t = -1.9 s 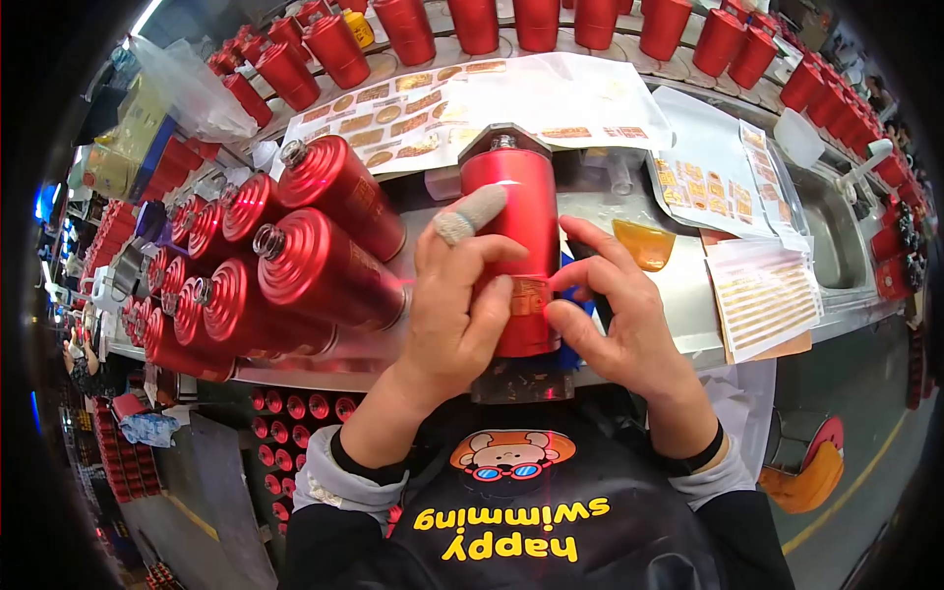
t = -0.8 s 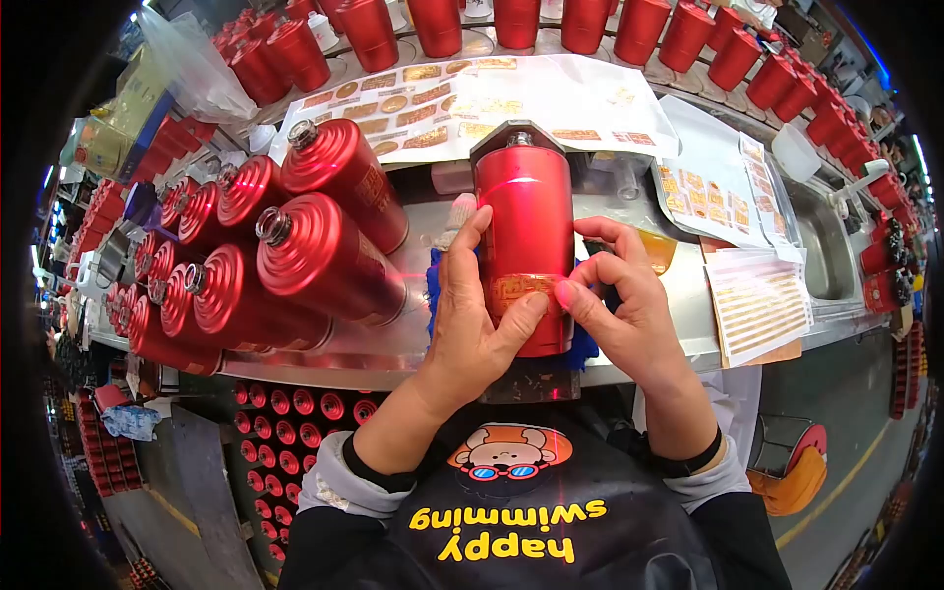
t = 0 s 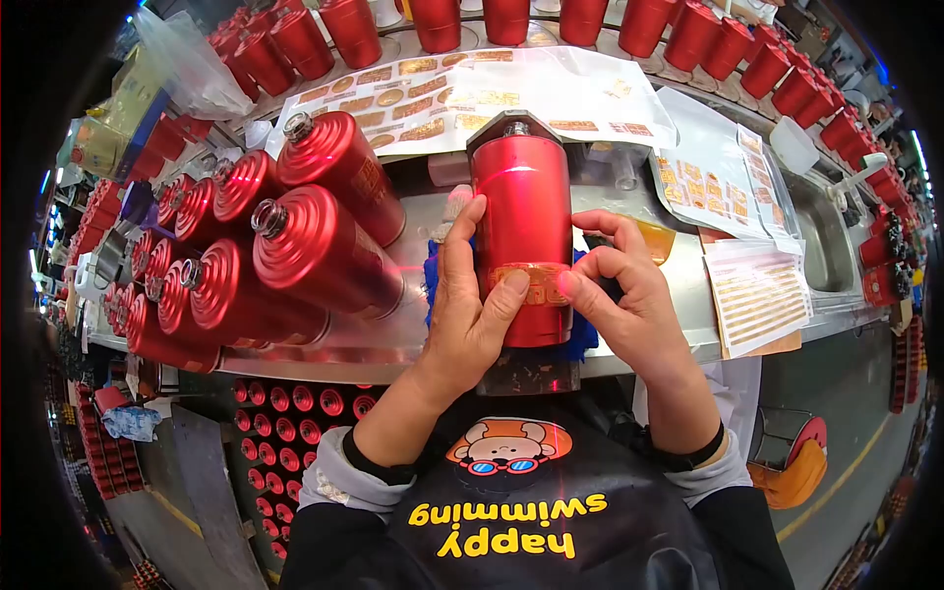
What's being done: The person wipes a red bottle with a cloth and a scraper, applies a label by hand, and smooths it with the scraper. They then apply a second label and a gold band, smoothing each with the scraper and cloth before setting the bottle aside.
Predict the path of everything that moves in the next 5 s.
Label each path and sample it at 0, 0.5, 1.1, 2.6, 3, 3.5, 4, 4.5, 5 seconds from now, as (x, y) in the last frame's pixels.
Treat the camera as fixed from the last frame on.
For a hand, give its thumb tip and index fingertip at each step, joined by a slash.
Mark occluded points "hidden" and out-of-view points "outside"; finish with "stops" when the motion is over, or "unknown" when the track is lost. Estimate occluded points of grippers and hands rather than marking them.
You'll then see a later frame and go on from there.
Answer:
dark green plastic scraper: hidden hidden hidden (618, 299) (613, 301) (607, 304) (606, 320) (587, 269) (581, 359)
gold patterned label: (531, 283) (529, 284) (534, 284) (548, 285) (553, 284) (546, 283) (531, 277) (523, 278) (539, 282)
right hand: (562, 281)/(573, 290) (559, 288)/(572, 297) (565, 282)/(572, 290) (618, 281)/(616, 258) (612, 286)/(608, 263) (604, 293)/(598, 267) (602, 308)/(595, 281) (580, 281)/(593, 257) (573, 347)/(567, 318)

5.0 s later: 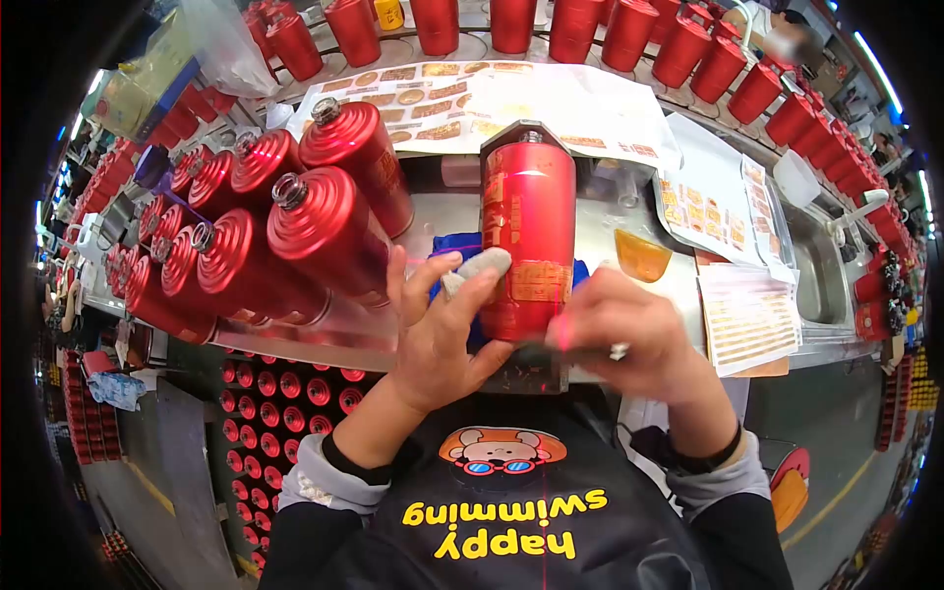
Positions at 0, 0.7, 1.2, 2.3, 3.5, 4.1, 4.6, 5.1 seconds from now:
dark green plastic scraper: (572, 354) (537, 285) (606, 306) (602, 334) (619, 314) hidden hidden hidden
gold patterned label: (538, 280) (552, 283) (561, 285) (557, 284) (556, 284) (552, 285) hidden hidden
left hand: (515, 341)/(488, 271) (514, 337)/(458, 243) (523, 340)/(463, 236) (509, 321)/(497, 268) (518, 308)/(516, 259) (524, 337)/(497, 255) (513, 338)/(481, 246) (501, 296)/(473, 228)
right hand: (566, 343)/(563, 312) (552, 311)/(555, 293) (596, 314)/(605, 290) (599, 320)/(598, 304) (613, 327)/(617, 293) (576, 351)/(550, 320) (568, 347)/(559, 301) (568, 344)/(556, 300)

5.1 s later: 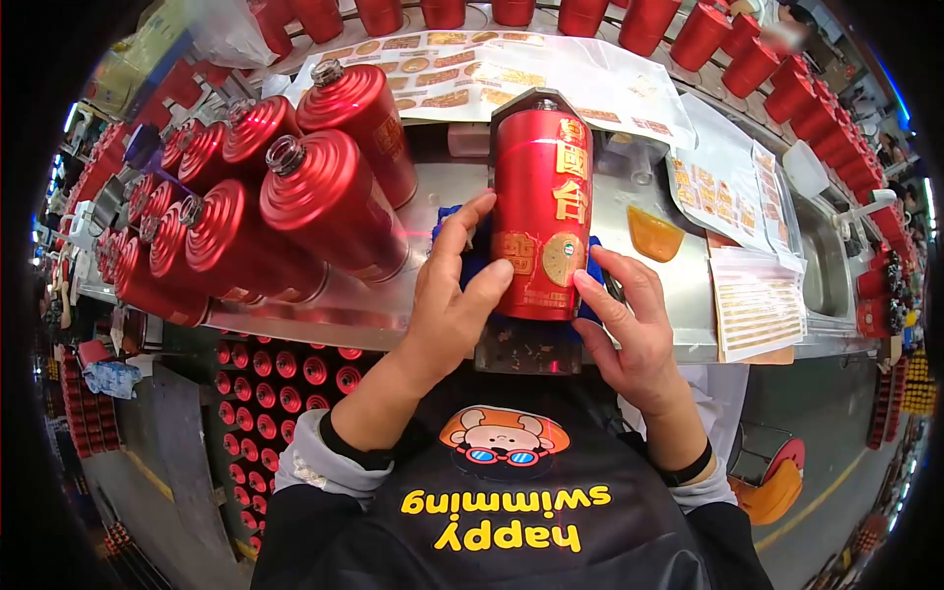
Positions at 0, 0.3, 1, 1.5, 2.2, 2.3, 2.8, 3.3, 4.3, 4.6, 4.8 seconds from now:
dark green plastic scraper: hidden hidden hidden (581, 339) (587, 297) (594, 296) (600, 297) (602, 297) (598, 203) (624, 191) (596, 245)
left hand: (516, 271)/(484, 197) (519, 278)/(488, 195) (529, 297)/(490, 195) (543, 328)/(492, 207) (553, 353)/(544, 269) (527, 343)/(532, 284) (529, 349)/(565, 325) (508, 347)/(545, 315) (529, 315)/(471, 212) (535, 315)/(470, 205) (539, 319)/(486, 207)
right hand: (583, 324)/(576, 276) (585, 324)/(576, 276) (591, 319)/(593, 268) (589, 353)/(596, 333) (595, 286)/(602, 273) (593, 281)/(597, 273) (602, 284)/(601, 281) (601, 282)/(600, 279) (587, 215)/(603, 189) (585, 223)/(590, 195) (579, 272)/(588, 236)

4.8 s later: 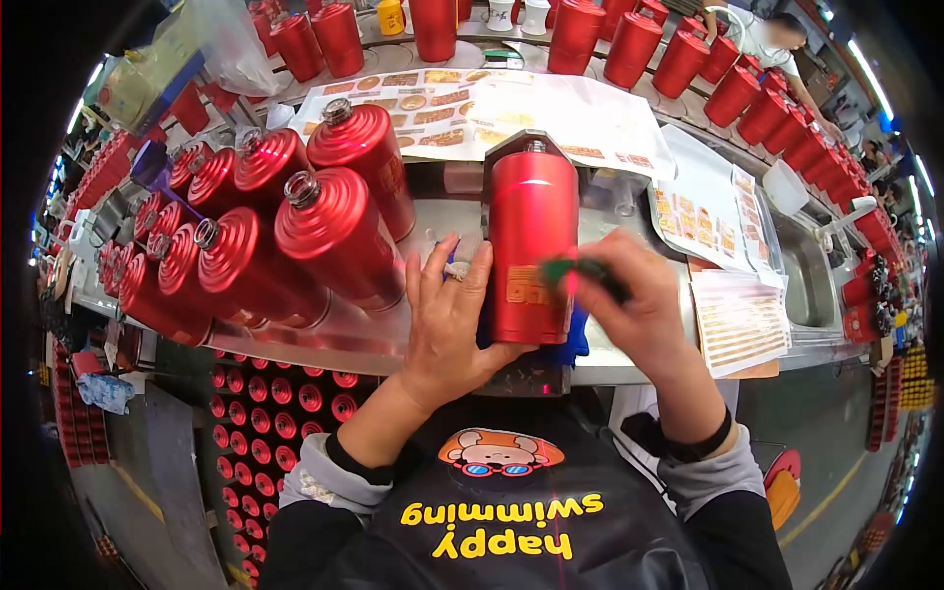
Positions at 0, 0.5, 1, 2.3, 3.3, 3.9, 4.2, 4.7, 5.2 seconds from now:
dark green plastic scraper: (580, 274) (568, 312) (571, 302) hidden hidden hidden hidden hidden hidden
thin gold band strip: hidden hidden hidden hidden (715, 372) (721, 375) (671, 342) (544, 342) (523, 346)
left hand: (530, 343)/(481, 242) (537, 341)/(489, 238) (540, 340)/(492, 243) (526, 338)/(481, 253) (517, 332)/(476, 251) (527, 337)/(484, 252) (538, 342)/(496, 243) (526, 350)/(509, 341) (505, 343)/(481, 333)
right hand: (565, 298)/(572, 267) (559, 328)/(558, 296) (567, 319)/(566, 292) (753, 371)/(747, 353) (722, 383)/(730, 372) (736, 379)/(740, 376) (695, 334)/(699, 330) (566, 340)/(570, 321) (543, 356)/(559, 348)

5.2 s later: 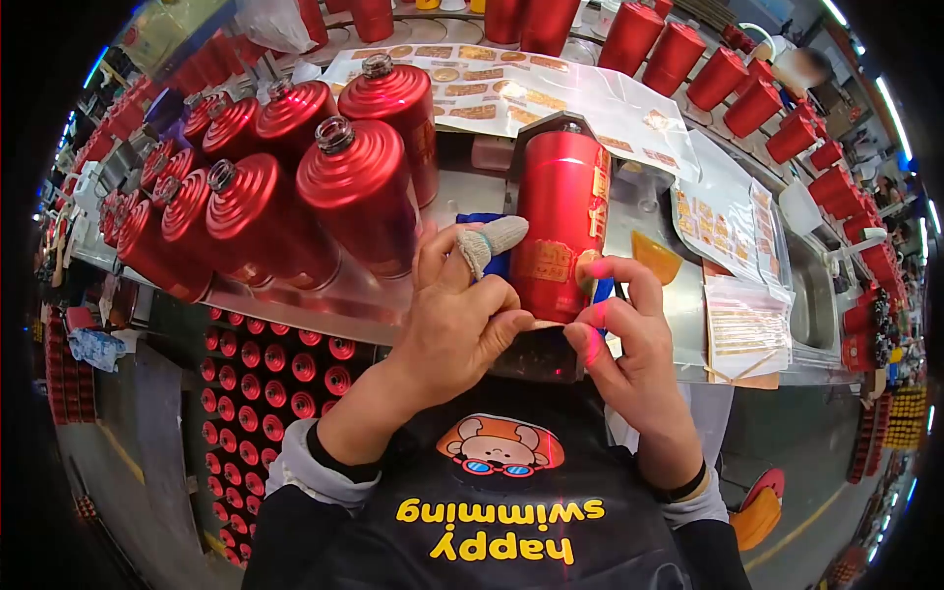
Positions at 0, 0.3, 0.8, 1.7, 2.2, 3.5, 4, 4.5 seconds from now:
left hand: (528, 319)/(504, 307) (516, 308)/(493, 280) (539, 323)/(528, 266) (540, 323)/(532, 313) (536, 328)/(519, 314) (525, 319)/(510, 233) (536, 302)/(505, 228) (543, 303)/(504, 229)
right hand: (566, 337)/(584, 330) (570, 319)/(588, 315) (572, 329)/(585, 325) (564, 331)/(579, 317) (563, 342)/(578, 332) (576, 324)/(593, 322) (582, 328)/(598, 328) (598, 331)/(610, 334)

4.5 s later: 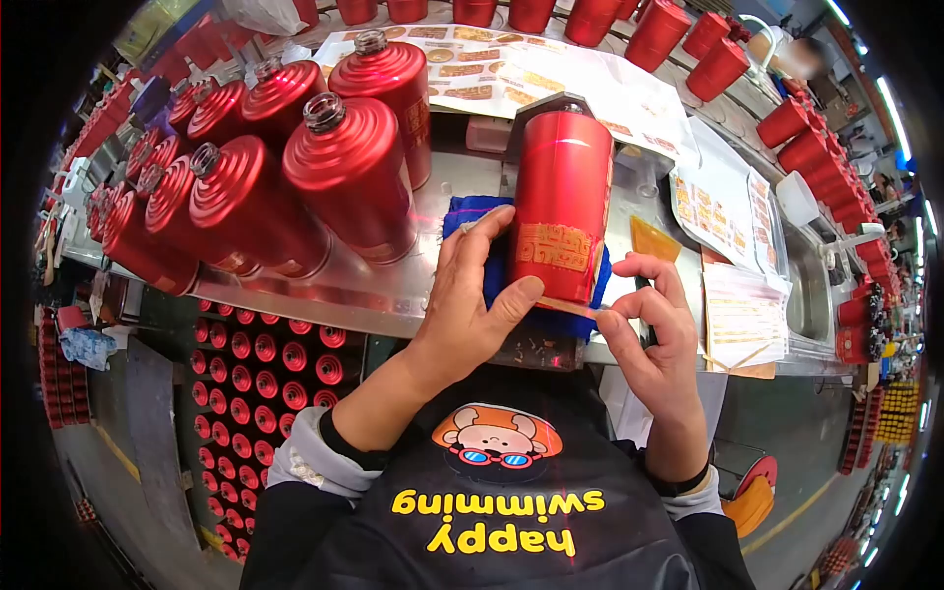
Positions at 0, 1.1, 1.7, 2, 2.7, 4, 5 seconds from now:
thin gold band strip: (566, 307) (562, 305) (583, 308) stops
left hand: (545, 289)/(504, 213) (539, 290)/(500, 212) (536, 336)/(561, 323) (560, 342)/(583, 336) (547, 334)/(567, 327) (547, 331)/(564, 323) (551, 337)/(573, 331)

